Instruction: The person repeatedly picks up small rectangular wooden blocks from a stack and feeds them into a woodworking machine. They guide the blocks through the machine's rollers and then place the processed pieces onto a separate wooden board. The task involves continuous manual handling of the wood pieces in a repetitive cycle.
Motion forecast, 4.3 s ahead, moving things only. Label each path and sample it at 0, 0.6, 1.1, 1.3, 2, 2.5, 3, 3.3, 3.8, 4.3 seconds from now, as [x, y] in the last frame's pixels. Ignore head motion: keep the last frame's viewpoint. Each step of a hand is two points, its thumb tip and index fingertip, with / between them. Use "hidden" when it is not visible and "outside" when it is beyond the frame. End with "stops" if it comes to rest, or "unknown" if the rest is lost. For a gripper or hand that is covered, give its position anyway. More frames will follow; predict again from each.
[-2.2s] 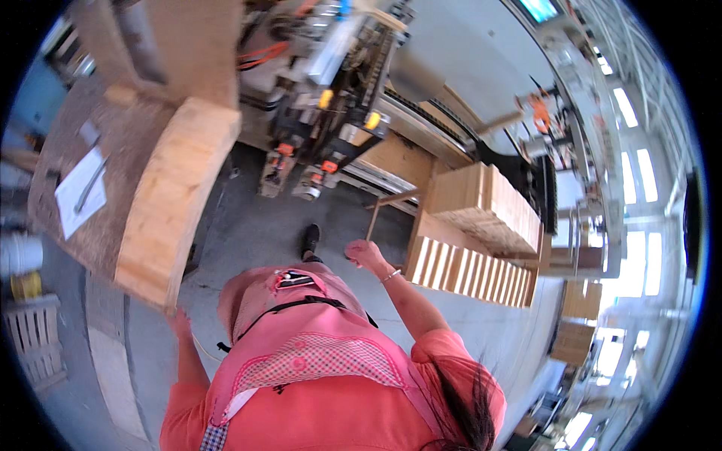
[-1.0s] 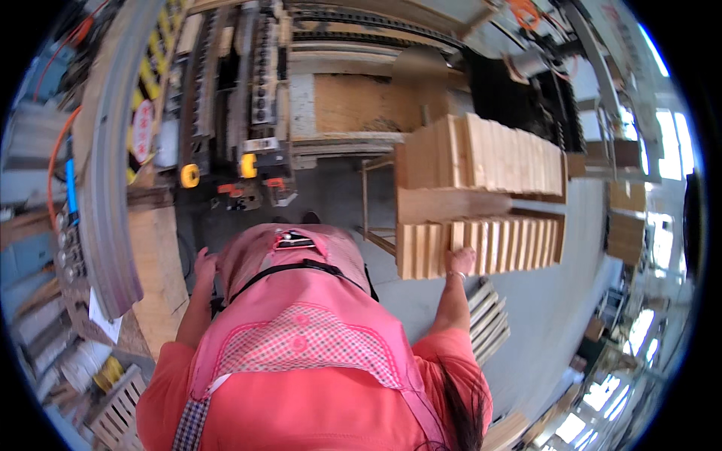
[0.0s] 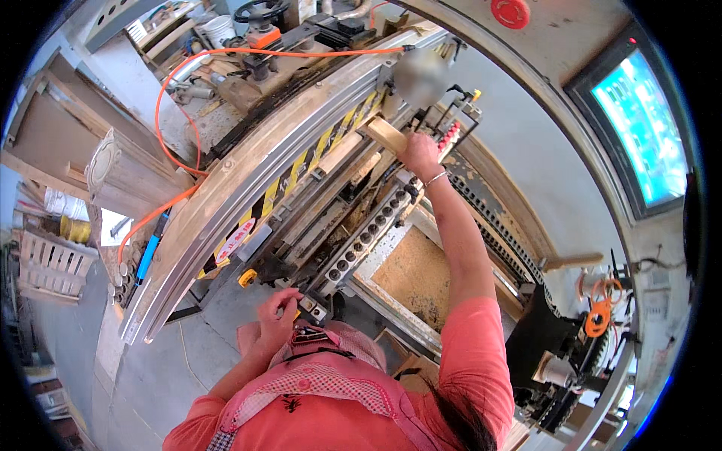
small rectangular wooden block: [384, 138] [377, 172] [323, 269] [318, 280] [314, 281] [313, 281] [313, 280] [314, 280] [312, 281] [308, 278]
small rectangular wooden block: [391, 136] [387, 168] [367, 220] [398, 156] [386, 137] stops
left hand: [293, 300]/[295, 291] [349, 263]/[346, 242] [335, 272]/[336, 260] [331, 276]/[330, 273] [320, 277]/[321, 273] [318, 277]/[320, 273] [320, 277]/[323, 275] [320, 278]/[323, 276] [318, 277]/[323, 276] [315, 276]/[320, 262]
right hand: [400, 153]/[409, 143] [403, 192]/[408, 177] [385, 246]/[392, 228] [405, 182]/[417, 170] [391, 157]/[404, 144] [390, 155]/[403, 149] [383, 150]/[397, 146] [382, 151]/[398, 144] stops

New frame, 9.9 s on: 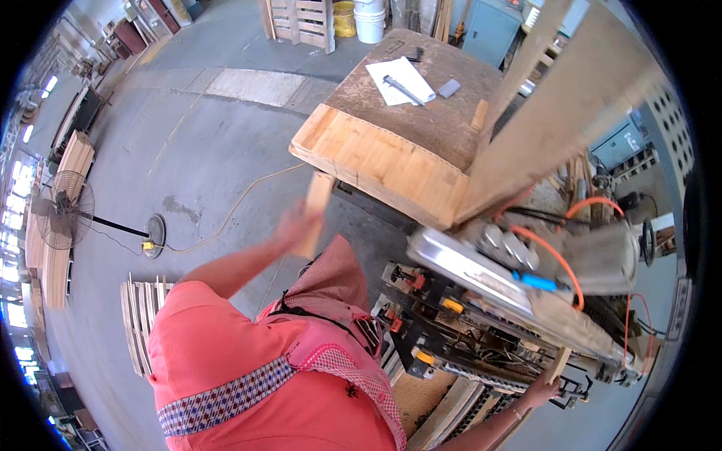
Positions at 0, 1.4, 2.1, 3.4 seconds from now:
small rectangular wooden block: [314, 214] [306, 139] hidden hidden
small rectangular wooden block: hidden hidden [256, 434] outside
left hand: [316, 209]/[312, 208] [308, 137]/[312, 141] [322, 219]/[326, 219] [427, 363]/[432, 368]
right hand: [547, 369]/[560, 375] [342, 411]/[350, 417] [247, 422]/[247, 427] outside

